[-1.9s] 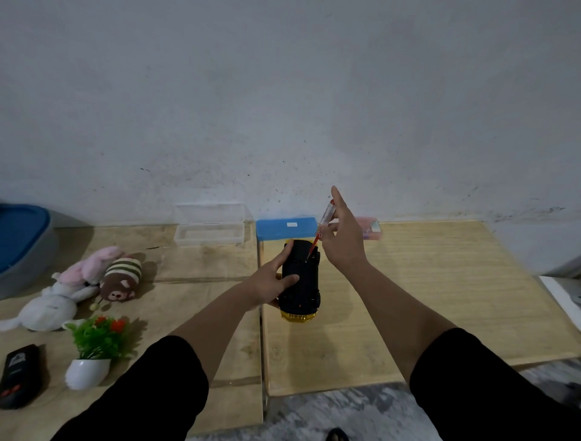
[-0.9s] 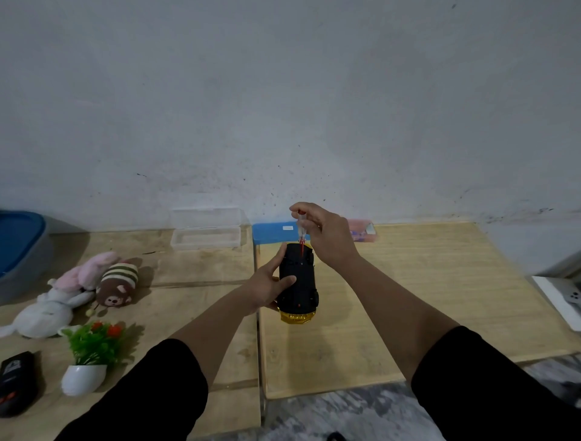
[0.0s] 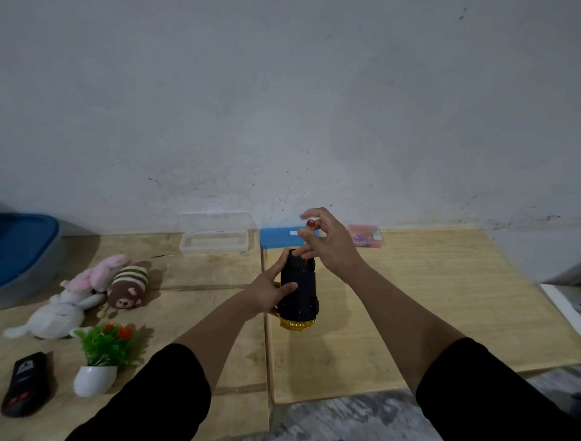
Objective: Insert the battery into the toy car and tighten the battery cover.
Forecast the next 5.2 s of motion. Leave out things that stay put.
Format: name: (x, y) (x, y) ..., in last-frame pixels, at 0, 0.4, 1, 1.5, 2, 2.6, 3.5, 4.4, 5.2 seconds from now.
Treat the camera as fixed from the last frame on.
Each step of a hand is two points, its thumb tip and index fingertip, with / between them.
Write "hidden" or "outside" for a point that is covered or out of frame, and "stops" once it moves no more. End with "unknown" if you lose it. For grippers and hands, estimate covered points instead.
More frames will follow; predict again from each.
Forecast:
gold toy car with black underside: (298, 289) (295, 288) (298, 288) (296, 289) (297, 292) (302, 291) (307, 282) (333, 295) (308, 325)
red and clear screwdriver: (309, 238) (308, 237) (302, 238) (307, 238) (310, 242) (320, 235) hidden hidden hidden
left hand: (301, 282)/(288, 248) (297, 281)/(284, 247) (300, 281)/(289, 246) (299, 281)/(287, 246) (300, 285)/(287, 247) (304, 284)/(292, 246) (310, 277)/(297, 239) (336, 305)/(294, 258) (320, 330)/(273, 294)
right hand: (301, 227)/(299, 217) (299, 226)/(296, 212) (299, 225)/(288, 217) (300, 227)/(297, 226) (301, 232)/(309, 227) (309, 230)/(317, 219) (312, 267)/(315, 240) (316, 267)/(322, 237) (310, 311)/(301, 294)

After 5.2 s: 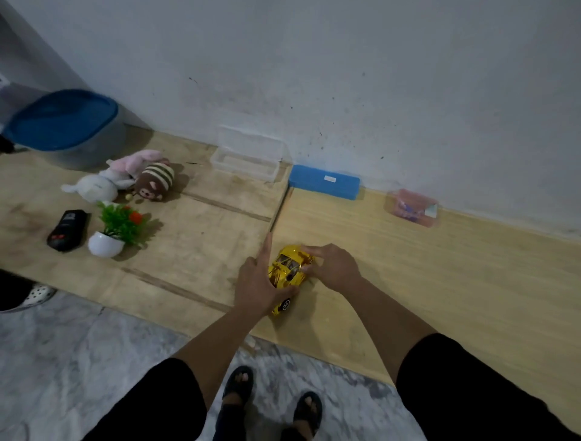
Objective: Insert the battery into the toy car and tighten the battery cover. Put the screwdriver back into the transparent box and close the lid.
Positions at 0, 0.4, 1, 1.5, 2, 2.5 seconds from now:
gold toy car with black underside: (287, 275) (274, 260) (266, 266) hidden hidden hidden
red and clear screwdriver: hidden hidden (261, 181) (238, 158) (226, 156) hidden
left hand: (301, 285)/(266, 231) (289, 269)/(246, 230) (222, 196)/(192, 141) (214, 166)/(219, 120) (217, 167)/(228, 132) (213, 169)/(226, 158)
right hand: (300, 263)/(300, 243) (282, 254)/(281, 241) (229, 187)/(239, 157) (215, 156)/(224, 144) (232, 159)/(240, 150) (239, 169)/(253, 163)

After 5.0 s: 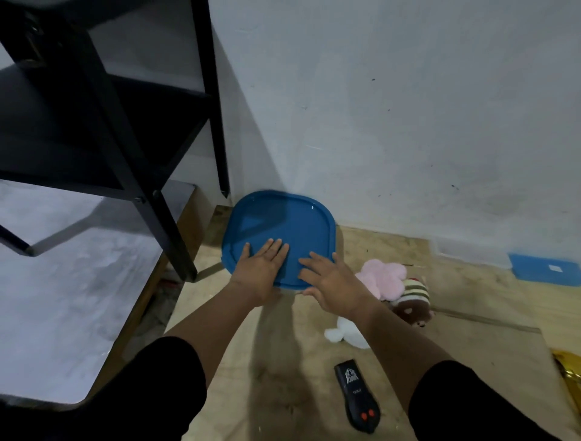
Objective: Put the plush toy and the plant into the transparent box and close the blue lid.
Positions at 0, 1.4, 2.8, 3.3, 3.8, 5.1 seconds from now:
large blue lid: (279, 237) (260, 375) (260, 381) stops
bunch of plush toys: (382, 296) (382, 296) (376, 300) (371, 294) (364, 231) (296, 232)
left hand: (280, 281)/(285, 239) outside/(276, 419) (378, 354)/(361, 286) (375, 339)/(359, 275) (360, 278)/(342, 209) (291, 248)/(282, 198)
right hand: (310, 304)/(306, 284) outside/(287, 412) unknown

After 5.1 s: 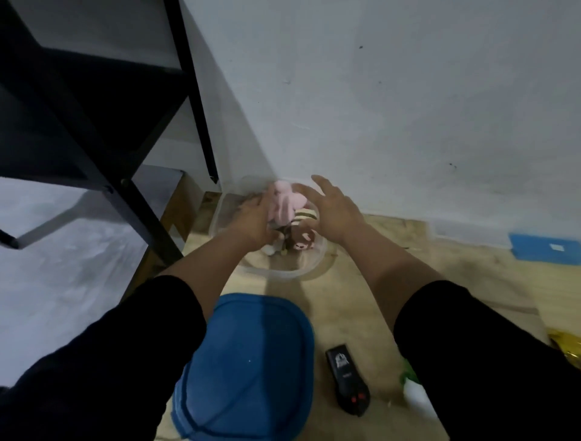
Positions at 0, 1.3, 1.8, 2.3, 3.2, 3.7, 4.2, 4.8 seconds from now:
large blue lid: (247, 368) (247, 368) (247, 368) (247, 368) (247, 368) (250, 364) (245, 367) (274, 258)
small plant in white pot: (416, 389) (410, 375) (368, 304) (278, 235) (272, 248) (272, 248) (272, 248) hidden
black remote control: (348, 379) (366, 391) (332, 334) (250, 242) (241, 265) hidden hidden hidden
left hand: (281, 235)/(271, 183) (372, 417)/(373, 343) (348, 364)/(339, 273) (265, 269)/(252, 193) (250, 330)/(221, 271) (238, 426)/(205, 354) (218, 439)/(188, 354) (253, 314)/(226, 249)
right hand: (302, 220)/(297, 182) (412, 410)/(401, 365) (376, 338)/(361, 300) (299, 252)/(277, 231) (289, 313)/(272, 287) (288, 414)/(291, 369) (281, 438)/(294, 383) (307, 307)/(313, 266)

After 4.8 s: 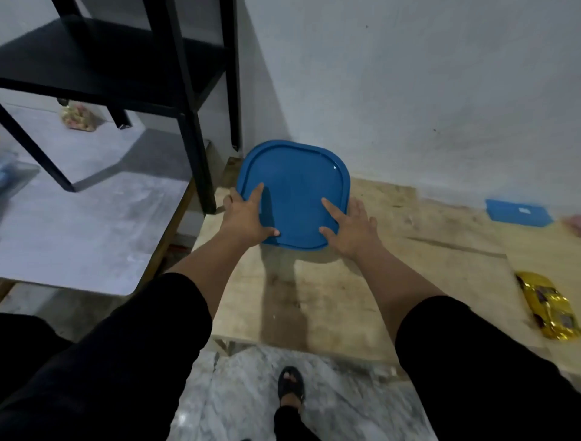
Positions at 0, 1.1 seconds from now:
large blue lid: (293, 194) (292, 178)
left hand: (279, 229)/(258, 180) (283, 199)/(276, 159)
right hand: (321, 226)/(326, 197) (309, 194)/(310, 164)

